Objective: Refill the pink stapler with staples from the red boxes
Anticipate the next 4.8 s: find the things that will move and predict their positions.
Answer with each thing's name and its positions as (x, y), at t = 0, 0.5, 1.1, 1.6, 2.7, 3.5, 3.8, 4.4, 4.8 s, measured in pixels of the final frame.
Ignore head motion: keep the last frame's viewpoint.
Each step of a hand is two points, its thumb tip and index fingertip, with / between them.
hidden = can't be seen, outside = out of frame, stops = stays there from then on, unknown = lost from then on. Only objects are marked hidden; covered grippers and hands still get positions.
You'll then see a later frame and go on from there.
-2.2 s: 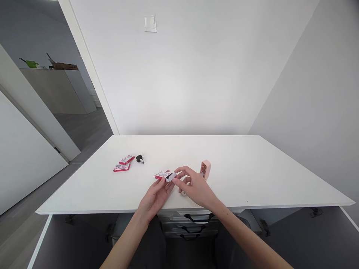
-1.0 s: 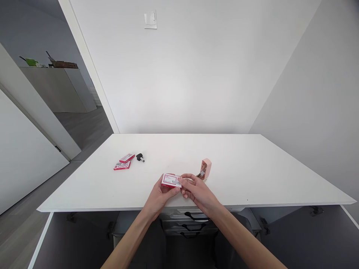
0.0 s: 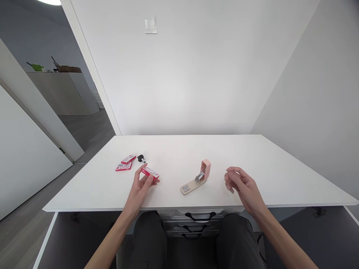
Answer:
pink stapler: (199, 179) (199, 179) (199, 179) (199, 179) (190, 181) (176, 177) (167, 171) (148, 164) (148, 164)
red and white staple box: (150, 173) (131, 174) stops
left hand: (153, 174)/(148, 165) (137, 174)/(129, 170) (134, 172)/(127, 164) (194, 184)/(195, 176) (185, 197)/(178, 175) (173, 183)/(174, 171) (163, 174)/(164, 166) (174, 182)/(177, 178) (174, 177)/(175, 179)
right hand: (230, 172)/(228, 173) (229, 173)/(228, 175) (229, 174)/(227, 176) (224, 176)/(222, 173) (191, 180)/(189, 178) (193, 183)/(187, 170) (204, 176)/(201, 169) (203, 176)/(200, 176) (204, 173)/(201, 175)

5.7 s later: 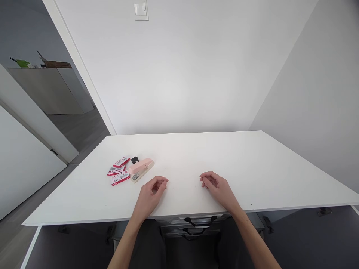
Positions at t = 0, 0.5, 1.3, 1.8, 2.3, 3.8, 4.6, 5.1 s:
left hand: (166, 182)/(168, 183) (166, 182)/(168, 184) (166, 183)/(167, 184) (165, 182)/(167, 183) (166, 182)/(167, 184) (165, 183)/(167, 185) (147, 177)/(146, 169) (138, 172)/(137, 165)

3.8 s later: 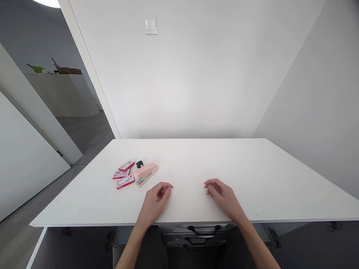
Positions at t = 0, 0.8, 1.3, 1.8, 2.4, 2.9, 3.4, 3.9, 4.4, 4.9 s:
pink stapler: (146, 173) (146, 173) (148, 172) (186, 188) (198, 191) (201, 195) (201, 195) (202, 194) (208, 189) (206, 190)
left hand: (171, 188)/(173, 190) (154, 181)/(153, 173) (145, 176)/(144, 169) (177, 187)/(180, 179) (194, 198)/(190, 183) (196, 198)/(196, 201) (199, 199)/(200, 198) (203, 200)/(202, 199) (206, 192)/(207, 189) (203, 193)/(203, 190)
right hand: (209, 185)/(206, 186) (209, 186)/(206, 187) (208, 185)/(205, 187) (209, 184)/(205, 185) (203, 194)/(201, 188) (199, 199)/(198, 191) (201, 196)/(201, 194) (206, 189)/(203, 189) (215, 181)/(207, 177) (214, 185)/(207, 180)

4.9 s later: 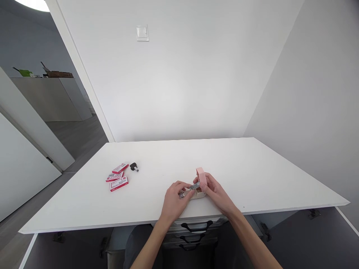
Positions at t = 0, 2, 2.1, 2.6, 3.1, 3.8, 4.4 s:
red and white staple box: (119, 184) (119, 184) (119, 184) (120, 184) (129, 187) (153, 189) (159, 197)
left hand: (193, 190)/(194, 188) (189, 190)/(190, 186) (184, 188)/(185, 185) (127, 188)/(123, 180) (134, 192)/(132, 184) (154, 194)/(151, 183) (162, 202)/(157, 186)

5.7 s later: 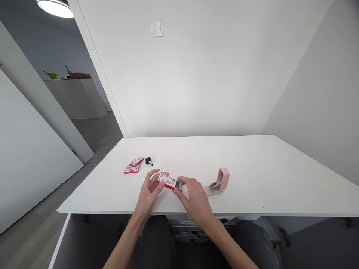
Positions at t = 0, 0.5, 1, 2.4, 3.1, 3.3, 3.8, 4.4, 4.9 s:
red and white staple box: (167, 182) (167, 181) (167, 182) (160, 176) (164, 181) (166, 184) (163, 177) (144, 178) (142, 177)
left hand: (164, 180)/(161, 171) (165, 181)/(164, 173) (165, 182)/(165, 173) (155, 176)/(156, 168) (159, 180)/(163, 172) (161, 181)/(167, 173) (161, 177)/(158, 172) (143, 176)/(138, 173) (142, 177)/(136, 175)
right hand: (176, 189)/(177, 180) (179, 188)/(176, 186) (180, 187)/(177, 189) (179, 176)/(178, 174) (171, 181)/(172, 182) (168, 183)/(171, 182) (182, 190)/(183, 182) (236, 173)/(235, 174) (235, 178)/(232, 177)

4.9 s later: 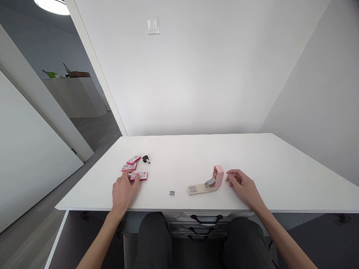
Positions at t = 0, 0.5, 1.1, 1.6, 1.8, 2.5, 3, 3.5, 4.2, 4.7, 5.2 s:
small strip of metal staples: (172, 193) (172, 193) (175, 186) (189, 177) (192, 175) (208, 177) (208, 178) (208, 180) hidden hidden hidden
left hand: (138, 175)/(133, 173) (145, 176)/(139, 171) (174, 185)/(175, 188) (190, 177)/(190, 176) (192, 176)/(193, 175) (210, 178)/(211, 176) (209, 179)/(210, 177) (211, 181)/(211, 179) (209, 182)/(210, 180) (205, 179)/(207, 178) (201, 178)/(201, 180)
right hand: (230, 176)/(227, 175) (230, 176)/(228, 175) (230, 175)/(228, 175) (230, 174)/(228, 174) (230, 174)/(228, 174) (221, 181)/(216, 172) (220, 181)/(215, 176) (220, 181)/(215, 176) (220, 181)/(215, 177) (220, 181)/(215, 177) (215, 183)/(210, 180)

